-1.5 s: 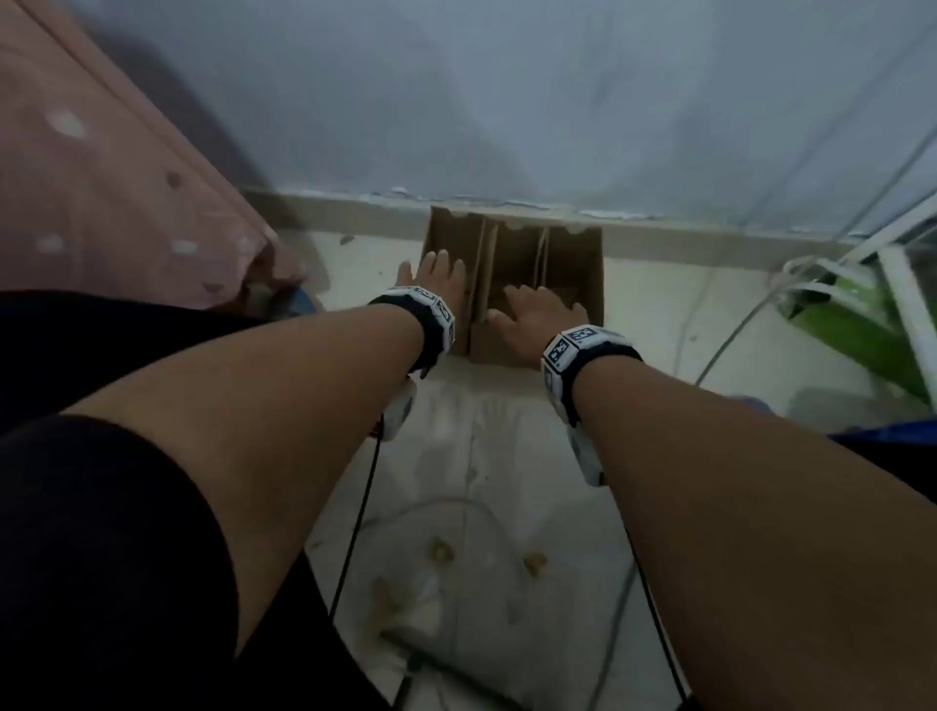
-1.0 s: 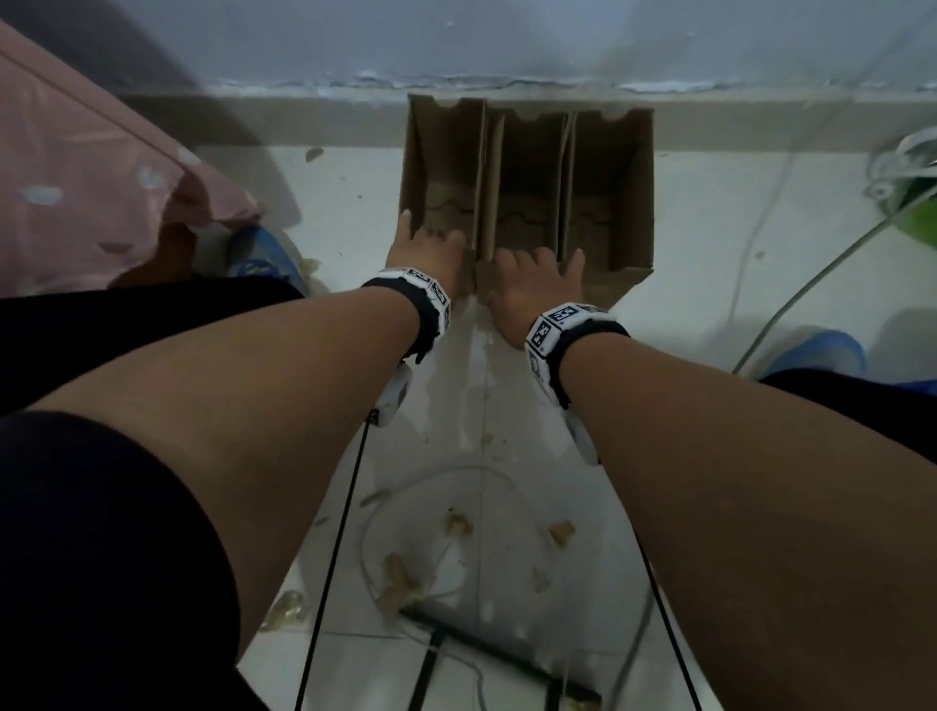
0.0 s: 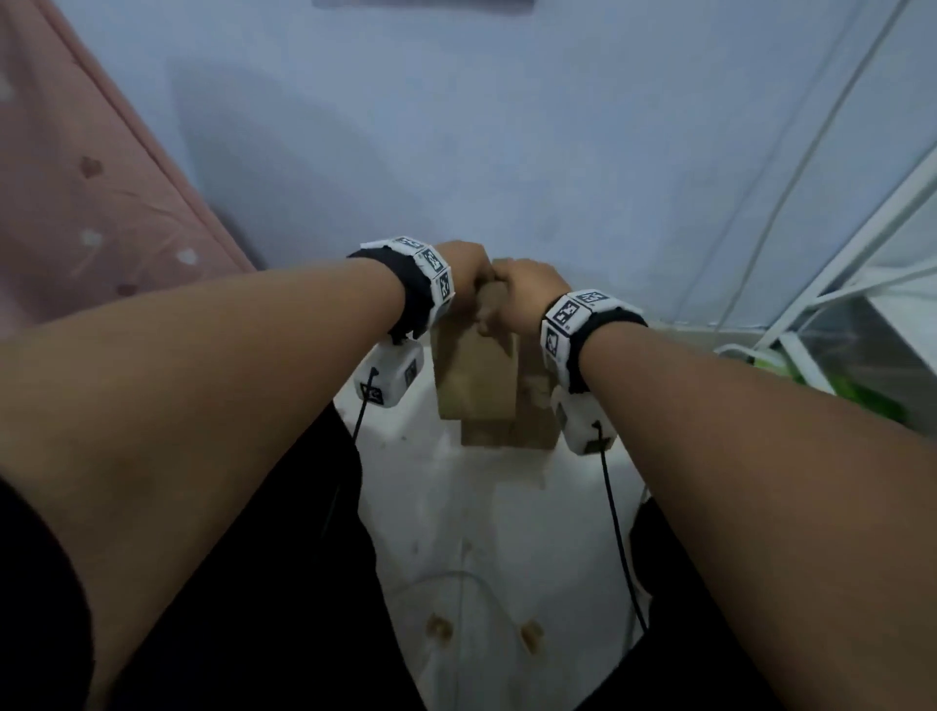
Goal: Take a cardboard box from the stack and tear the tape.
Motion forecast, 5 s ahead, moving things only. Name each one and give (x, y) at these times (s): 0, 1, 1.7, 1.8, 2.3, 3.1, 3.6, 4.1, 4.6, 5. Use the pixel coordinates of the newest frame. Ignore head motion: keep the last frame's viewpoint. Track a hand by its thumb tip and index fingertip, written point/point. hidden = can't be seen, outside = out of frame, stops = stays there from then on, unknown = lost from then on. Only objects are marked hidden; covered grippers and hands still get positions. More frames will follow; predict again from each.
brown cardboard box: (477, 359) (539, 243) (556, 245) (553, 246) (550, 249) (551, 262) (550, 260) (549, 266) stops
strip of clear tape: hidden (486, 246) (501, 246) (498, 248) (498, 251) (500, 261) (506, 263) (504, 270) (501, 272) hidden
left hand: (472, 307)/(475, 305) (522, 255)/(460, 203) (522, 253)/(458, 187) (518, 252)/(456, 189) (508, 262)/(454, 194) (510, 262)/(461, 224) (506, 250)/(456, 214) (500, 249)/(459, 216) (498, 243)/(458, 218) (504, 254)/(459, 215)
right hand: (480, 324)/(484, 292) (586, 257)/(587, 266) (571, 272)/(610, 249) (567, 272)/(605, 253) (565, 275)/(600, 256) (563, 287)/(597, 271) (561, 284)/(594, 268) (565, 283)/(605, 259) (565, 284)/(607, 260) (562, 294)/(595, 294)

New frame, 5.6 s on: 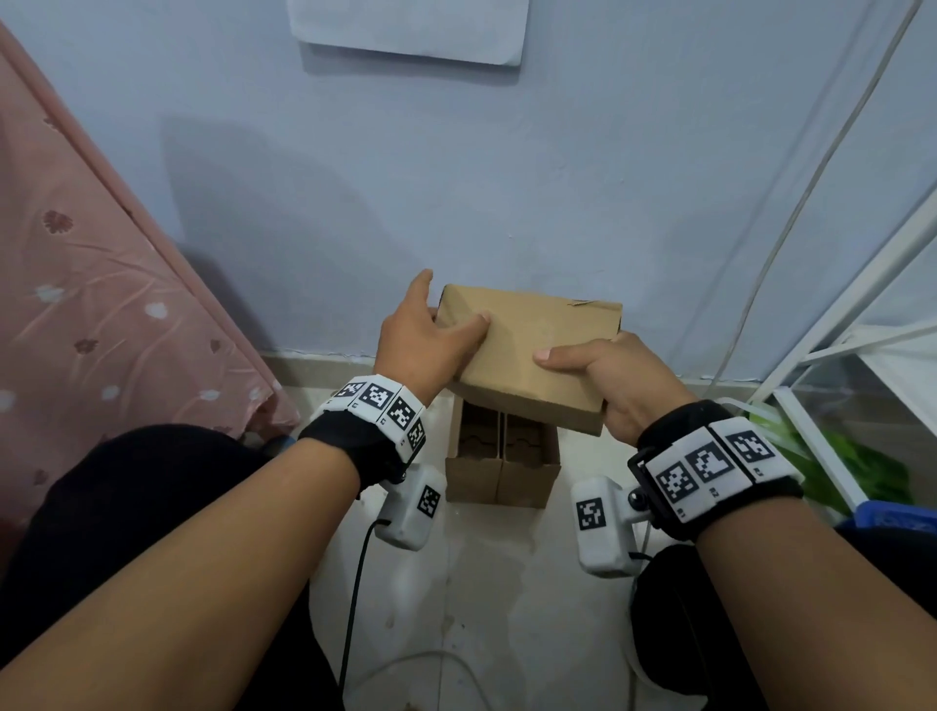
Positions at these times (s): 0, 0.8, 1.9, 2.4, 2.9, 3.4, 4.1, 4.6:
brown cardboard box: (527, 352) (529, 341) (532, 349) (538, 351) (545, 359) (542, 357) (547, 360) (555, 360)
strip of clear tape: hidden hidden hidden (478, 332) (483, 343) (478, 342) (479, 345) (479, 353)
left hand: (486, 309)/(431, 266) (477, 312)/(472, 297) (489, 317)/(460, 296) (478, 302)/(485, 315) (491, 353)/(476, 317) (485, 341)/(469, 319) (490, 352)/(476, 327) (467, 370)/(492, 326)
right hand: (531, 360)/(545, 342) (515, 350)/(550, 330) (522, 351)/(551, 337) (542, 356)/(566, 346) (553, 361)/(577, 350) (546, 363)/(573, 351) (556, 359)/(580, 351) (562, 357)/(591, 348)

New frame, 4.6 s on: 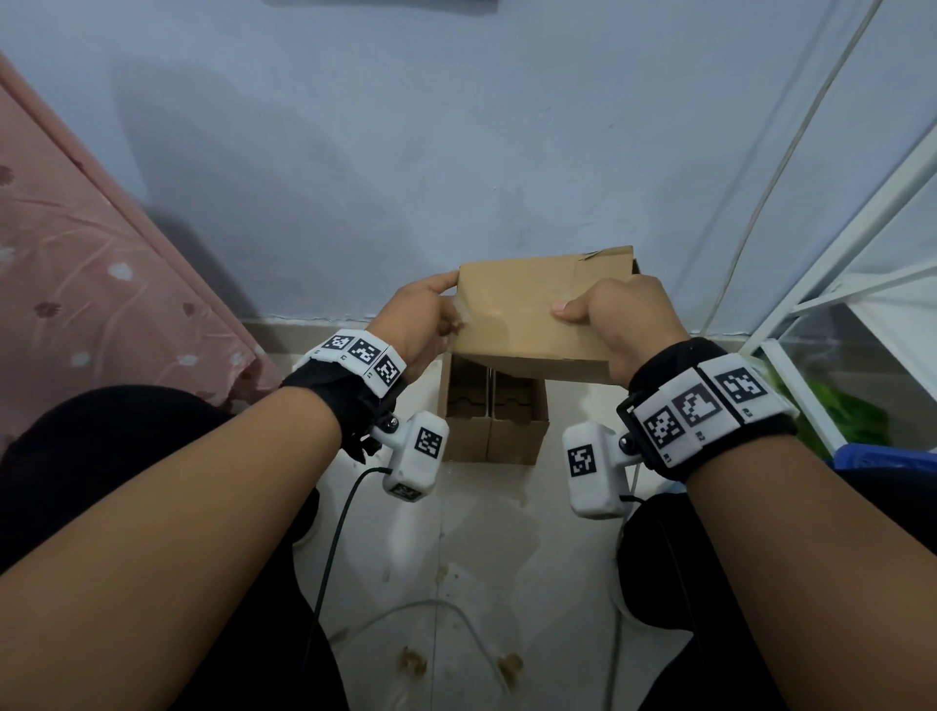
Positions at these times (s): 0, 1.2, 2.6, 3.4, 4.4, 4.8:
brown cardboard box: (539, 312) (541, 325) (541, 336) (486, 376) (469, 371) (481, 374)
strip of clear tape: (461, 308) (465, 305) (453, 310) (464, 336) (449, 361) (462, 378)
left hand: (449, 325)/(474, 279) (492, 319)/(483, 285) (455, 312)/(480, 313) (453, 323)/(476, 322) (466, 300)/(445, 326) (458, 385)/(446, 370)
right hand: (545, 306)/(575, 298) (552, 315)/(575, 307) (566, 314)/(598, 313) (481, 407)/(521, 305) (507, 411)/(520, 330) (516, 413)/(520, 340)

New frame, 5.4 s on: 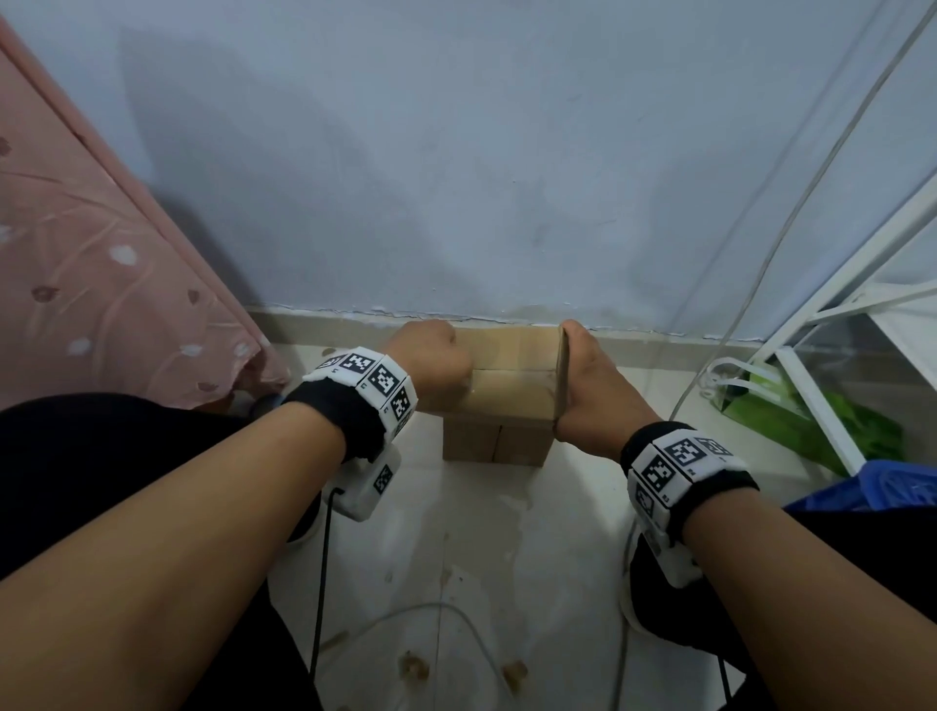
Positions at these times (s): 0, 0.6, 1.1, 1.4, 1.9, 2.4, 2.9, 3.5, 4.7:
brown cardboard box: (501, 374) (501, 369) (499, 362) (493, 368) (506, 383) (518, 394) (510, 399) (505, 390) (510, 407)
strip of clear tape: (483, 375) (459, 361) (445, 354) (441, 347) (458, 347) (473, 374) (476, 375) (431, 385) (459, 572)
left hand: (454, 362)/(449, 367) (440, 355)/(455, 350) (439, 342)/(412, 331) (432, 351)/(420, 350) (448, 364)/(450, 365) (447, 367)/(477, 380) (446, 347)/(459, 339) (452, 425)/(428, 385) (479, 540)/(456, 536)
right hand: (555, 420)/(552, 340) (553, 414)/(555, 349) (548, 417)/(568, 329) (537, 427)/(588, 309) (536, 443)/(551, 340) (532, 451)/(553, 341) (540, 458)/(558, 359) (575, 444)/(569, 359) (568, 460)/(560, 373)

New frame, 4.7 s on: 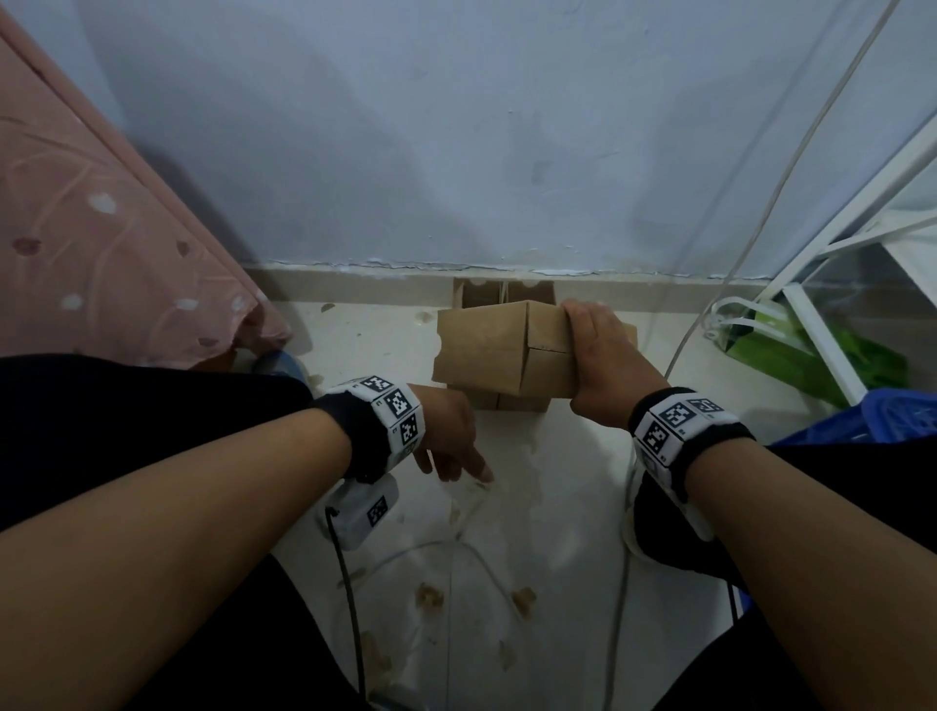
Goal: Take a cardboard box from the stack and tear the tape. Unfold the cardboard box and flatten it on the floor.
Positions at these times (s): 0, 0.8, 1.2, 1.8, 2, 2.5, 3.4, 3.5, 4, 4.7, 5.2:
brown cardboard box: (512, 349) (515, 354) (496, 326) (490, 315) (495, 319) (490, 343) (505, 341) (497, 336) (466, 307) (481, 311) (500, 287)
left hand: (486, 476)/(463, 473) (503, 418)/(483, 419) (506, 320)/(483, 346) (457, 349)/(470, 338) (455, 351)/(475, 343) (444, 359)/(427, 338) (425, 300)/(433, 315) (418, 295)/(431, 304) (469, 315)/(462, 293) (412, 299)/(400, 273) (432, 284)/(427, 268)
right hand: (571, 398)/(562, 312) (564, 404)/(559, 313) (502, 393)/(548, 301) (503, 362)/(542, 301) (540, 362)/(546, 312) (555, 352)/(533, 351) (565, 325)/(626, 284) (562, 331)/(569, 307) (467, 362)/(477, 375) (551, 316)/(566, 342) (593, 318)/(577, 341)

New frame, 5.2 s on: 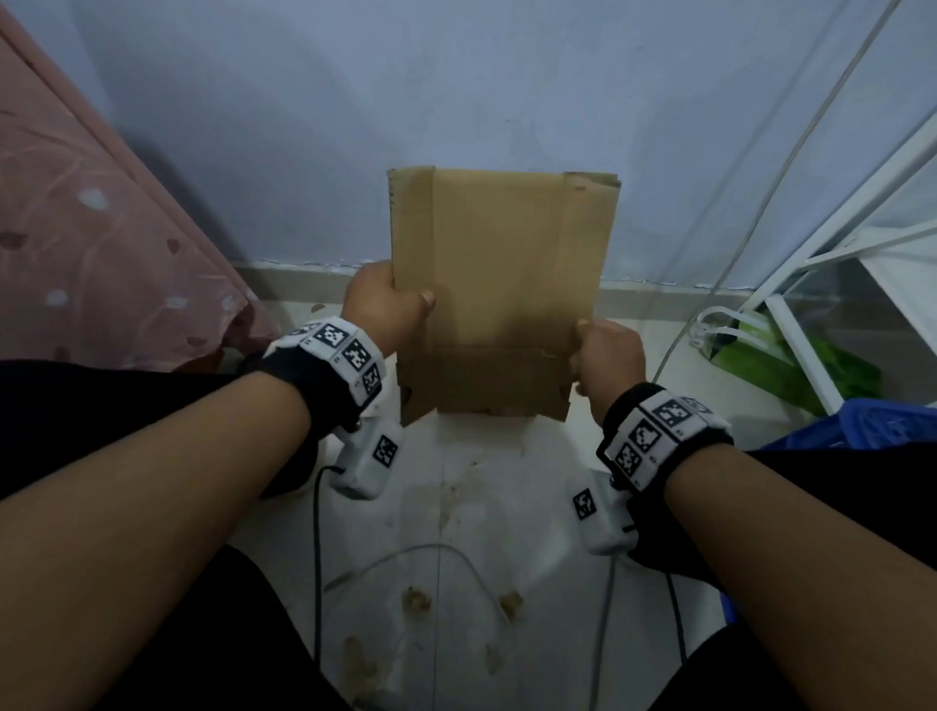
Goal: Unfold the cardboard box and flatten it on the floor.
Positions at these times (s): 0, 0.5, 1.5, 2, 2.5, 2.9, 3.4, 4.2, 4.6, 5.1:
brown cardboard box: (495, 293) (471, 317) (436, 300) (359, 386) (430, 398) (416, 395) stops
strip of clear tape: (449, 501) (449, 501) (449, 501) (449, 501) (449, 501) (449, 501) (449, 501) (459, 447) (459, 434) (458, 450)
left hand: (428, 289)/(423, 273) (388, 280)/(401, 262) (376, 319)/(370, 322) (305, 400)/(300, 388) (380, 413)/(378, 395) (366, 423)/(364, 399) (418, 449)/(429, 425) (456, 465)/(461, 473) (471, 432)/(462, 470) (455, 460)/(462, 453)
right hand: (585, 326)/(569, 348) (554, 334)/(552, 322) (496, 348)/(502, 327) (413, 418)/(417, 387) (480, 446)/(471, 442) (469, 460)/(475, 455) (494, 485)/(492, 491) (508, 468)/(519, 446) (524, 451)/(523, 452) (509, 437)/(519, 447)

